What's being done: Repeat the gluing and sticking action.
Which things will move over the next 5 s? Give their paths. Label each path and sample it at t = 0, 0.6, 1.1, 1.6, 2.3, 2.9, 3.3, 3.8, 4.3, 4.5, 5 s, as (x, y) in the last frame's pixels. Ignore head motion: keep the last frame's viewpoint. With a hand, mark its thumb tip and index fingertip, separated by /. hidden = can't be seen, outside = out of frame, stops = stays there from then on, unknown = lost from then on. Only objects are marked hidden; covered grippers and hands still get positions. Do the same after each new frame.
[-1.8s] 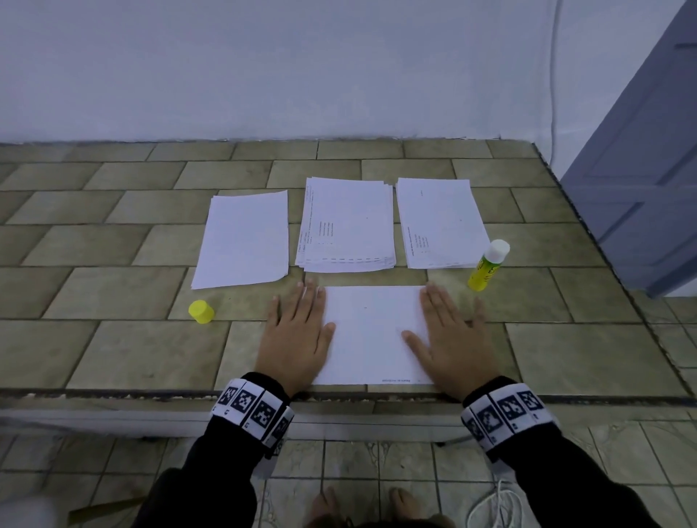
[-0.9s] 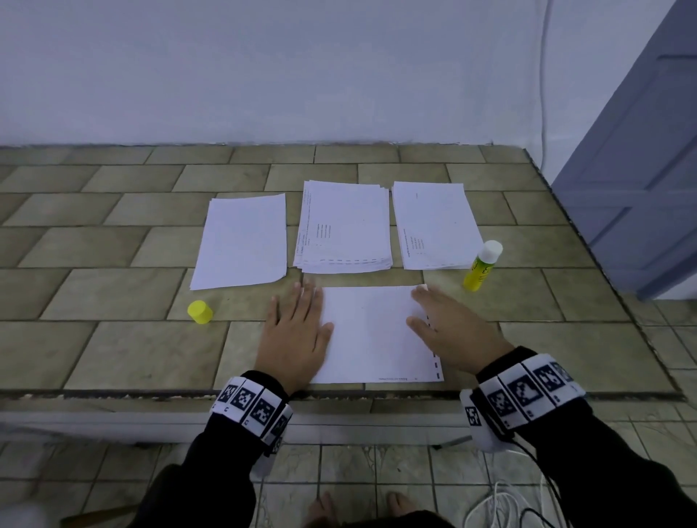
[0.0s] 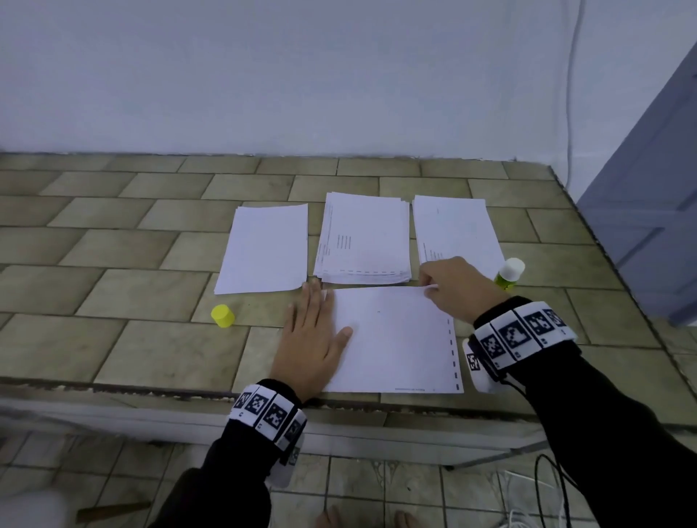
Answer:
yellow glue stick: (505, 279) (505, 279) (505, 279) (505, 279) (505, 279) (498, 282) (493, 281) (492, 280) (423, 283) (396, 301) (349, 294)
white printed paper sheet: (387, 337) (384, 214) (363, 232) stops
white paper sheet with dashed edge: (266, 248) (266, 248) (266, 248) (266, 248) (266, 248) (268, 240) (346, 209) (391, 335) (386, 344) (383, 352) (385, 370)
left hand: (346, 325)/(327, 286) (341, 321)/(325, 284) (341, 321)/(330, 292) (335, 316)/(327, 291) (296, 271)/(270, 254) (276, 250)/(262, 244) (333, 253)/(328, 230) (334, 370)/(360, 337) (336, 345)/(325, 304) (334, 347)/(324, 307) (343, 343)/(325, 300)
right hand: (429, 283)/(424, 288) (422, 234)/(419, 230) (400, 254)/(394, 247) (396, 249)/(396, 238) (473, 264)/(506, 247) (476, 279)/(488, 273) (478, 286)/(484, 275) (474, 286)/(483, 273) (410, 289)/(414, 273) (391, 303)/(397, 288) (343, 297)/(351, 276)

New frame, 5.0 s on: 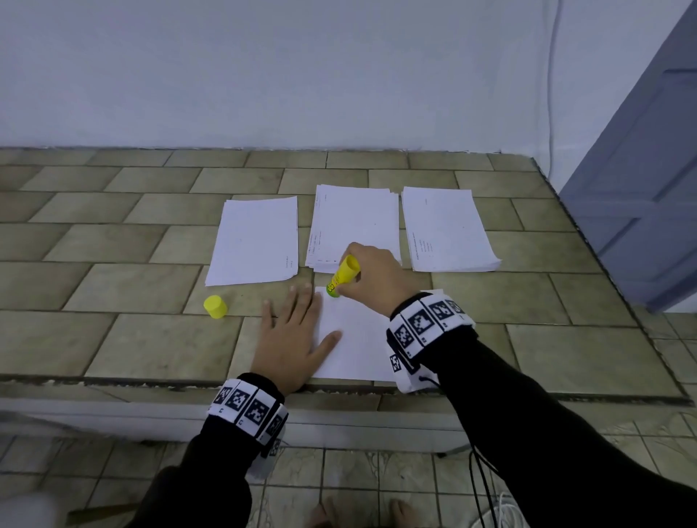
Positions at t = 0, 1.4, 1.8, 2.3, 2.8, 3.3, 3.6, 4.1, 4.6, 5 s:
yellow glue stick: (343, 277) (422, 273) (320, 303) (380, 305) (432, 305) (322, 346) (386, 341) (464, 341) (330, 347) (329, 303)
left hand: (336, 331)/(318, 291) (339, 332)/(316, 289) (337, 331)/(320, 293) (341, 332)/(315, 289) (316, 321)/(322, 296) (320, 331)/(321, 297) (314, 320)/(322, 297) (315, 322)/(322, 297) (319, 328)/(323, 298) (313, 323)/(320, 302)
right hand: (336, 286)/(343, 265) (418, 279)/(428, 278) (318, 318)/(323, 303) (375, 307)/(385, 316) (422, 307)/(430, 313) (319, 356)/(318, 335) (382, 354)/(382, 342) (456, 356)/(453, 344) (327, 357)/(325, 342) (330, 317)/(332, 308)

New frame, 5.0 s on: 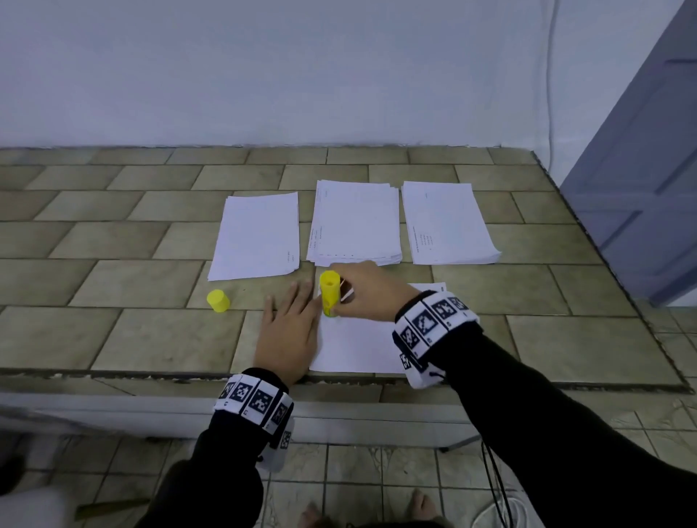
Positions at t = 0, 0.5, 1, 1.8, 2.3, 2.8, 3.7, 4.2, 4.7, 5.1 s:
yellow glue stick: (330, 294) (367, 300) (389, 329) (411, 297) (424, 320) (425, 263) (491, 265) (494, 263) stops
white paper sheet with text lines: (446, 222) (446, 222) (446, 222) (446, 222) (446, 222) (446, 222) (446, 222) (446, 222) (446, 222) (434, 213)
left hand: (315, 315)/(321, 295) (315, 314)/(326, 291) (347, 330)/(329, 288) (330, 328)/(318, 286) (341, 328)/(314, 285) (340, 326)/(314, 285) (340, 326)/(316, 285) (339, 325)/(315, 285) (336, 322)/(313, 283) (328, 316)/(312, 280)
right hand: (331, 309)/(334, 300) (366, 317)/(369, 309) (385, 343)/(382, 328) (406, 314)/(405, 301) (422, 337)/(415, 322) (422, 279)/(426, 268) (483, 275)/(502, 263) (474, 225)/(480, 205) (427, 254)/(438, 249) (436, 232)/(447, 228)

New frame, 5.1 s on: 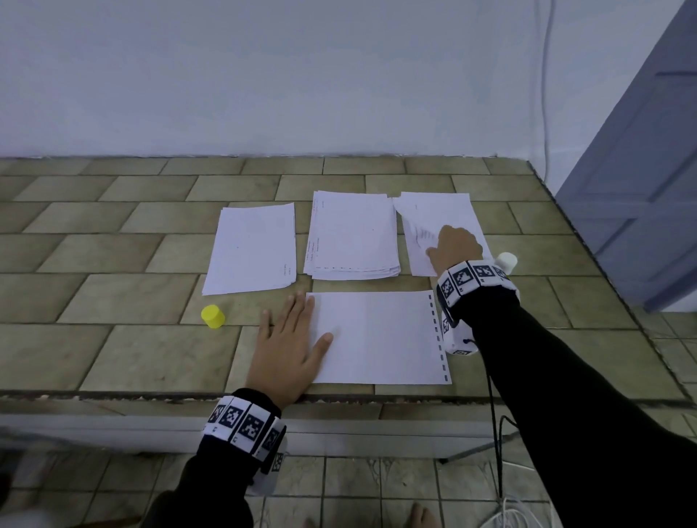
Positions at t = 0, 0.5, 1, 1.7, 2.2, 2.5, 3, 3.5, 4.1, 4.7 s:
white paper sheet with text lines: (432, 225) (368, 223) (358, 296) (367, 315) (374, 332) stops
left hand: (326, 333)/(309, 295) (313, 320)/(306, 290) (295, 301)/(303, 279) (314, 314)/(325, 306) (323, 336)/(328, 323) (323, 339)/(325, 325) (323, 344)/(324, 328) (323, 347)/(322, 329) stops
right hand: (434, 244)/(446, 240) (399, 254)/(401, 231) (400, 325)/(386, 300) (424, 333)/(420, 310) (432, 347)/(429, 326) (433, 353)/(429, 330) (440, 359)/(431, 329) (442, 362)/(430, 330) stops

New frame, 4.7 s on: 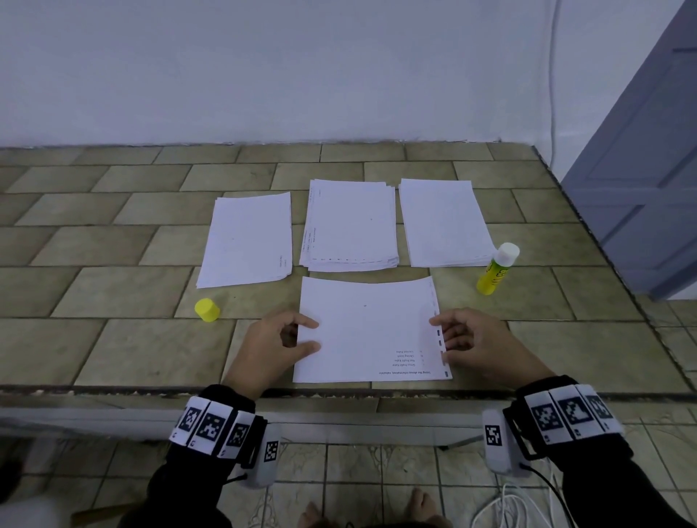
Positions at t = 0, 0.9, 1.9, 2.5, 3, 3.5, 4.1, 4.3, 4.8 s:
left hand: (320, 344)/(318, 327) (338, 320)/(327, 290) (334, 324)/(323, 296) (335, 323)/(323, 295) (335, 323)/(323, 294) (334, 323)/(318, 291) (330, 322)/(316, 298) (331, 322)/(318, 290) (331, 322)/(318, 288)
right hand: (441, 359)/(430, 323) (377, 328)/(376, 301) (344, 333)/(359, 308) (371, 326)/(386, 301) (400, 308)/(429, 283) (379, 332)/(397, 291) (337, 339)/(349, 317) (400, 323)/(415, 288) (432, 285)/(423, 283)

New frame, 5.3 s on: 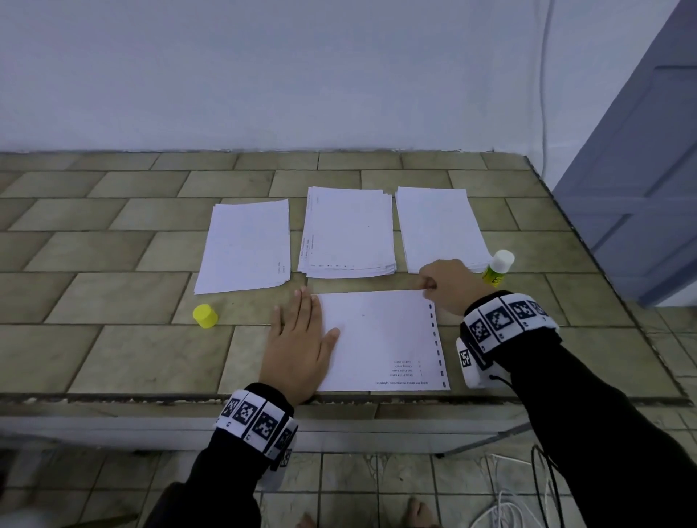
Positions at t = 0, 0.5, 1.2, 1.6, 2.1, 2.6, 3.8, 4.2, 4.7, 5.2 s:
yellow glue stick: (495, 273) (495, 273) (495, 273) (495, 273) (495, 273) (495, 273) (486, 274) (484, 272) (471, 273) (370, 273)
white paper sheet with text lines: (371, 339) (394, 323) (347, 227) stops
white paper sheet with dashed edge: (246, 245) (246, 245) (246, 245) (246, 245) (246, 245) (246, 245) (245, 180) (387, 306) (373, 342) (367, 342)
left hand: (335, 325)/(313, 298) (339, 327)/(313, 287) (343, 328)/(315, 289) (342, 327)/(316, 290) (338, 325)/(314, 289) (288, 241)/(283, 238) (248, 185)/(240, 206) (348, 341)/(361, 315) (329, 336)/(328, 307) (333, 341)/(307, 298)
right hand: (429, 286)/(422, 288) (440, 259)/(425, 275) (381, 239)/(381, 230) (384, 252)/(383, 241) (378, 246)/(384, 234) (466, 249)/(514, 220) (469, 272)/(478, 265) (465, 271)/(478, 268) (462, 284)/(472, 269) (375, 282)/(375, 270)

